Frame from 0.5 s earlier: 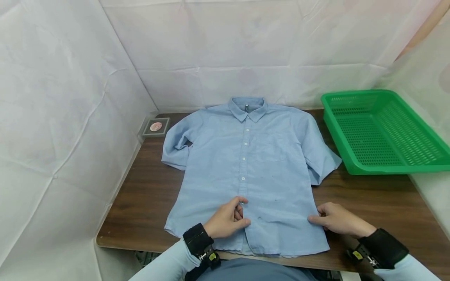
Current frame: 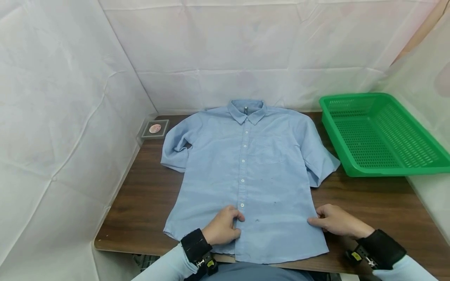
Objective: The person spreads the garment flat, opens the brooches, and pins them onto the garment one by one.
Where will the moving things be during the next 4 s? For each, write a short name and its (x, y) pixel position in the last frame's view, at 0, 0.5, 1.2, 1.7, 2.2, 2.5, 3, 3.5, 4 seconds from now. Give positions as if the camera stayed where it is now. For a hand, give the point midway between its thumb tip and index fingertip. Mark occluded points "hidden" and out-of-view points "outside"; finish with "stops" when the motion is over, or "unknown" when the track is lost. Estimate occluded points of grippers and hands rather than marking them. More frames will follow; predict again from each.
light blue button-up shirt: (243, 176) (250, 176) (251, 172) stops
left hand: (241, 228) (243, 180) (250, 165) (249, 166) unknown
right hand: (314, 225) (318, 203) (312, 184) (307, 183) (308, 181) (310, 174) (308, 171) (318, 165) (319, 150)

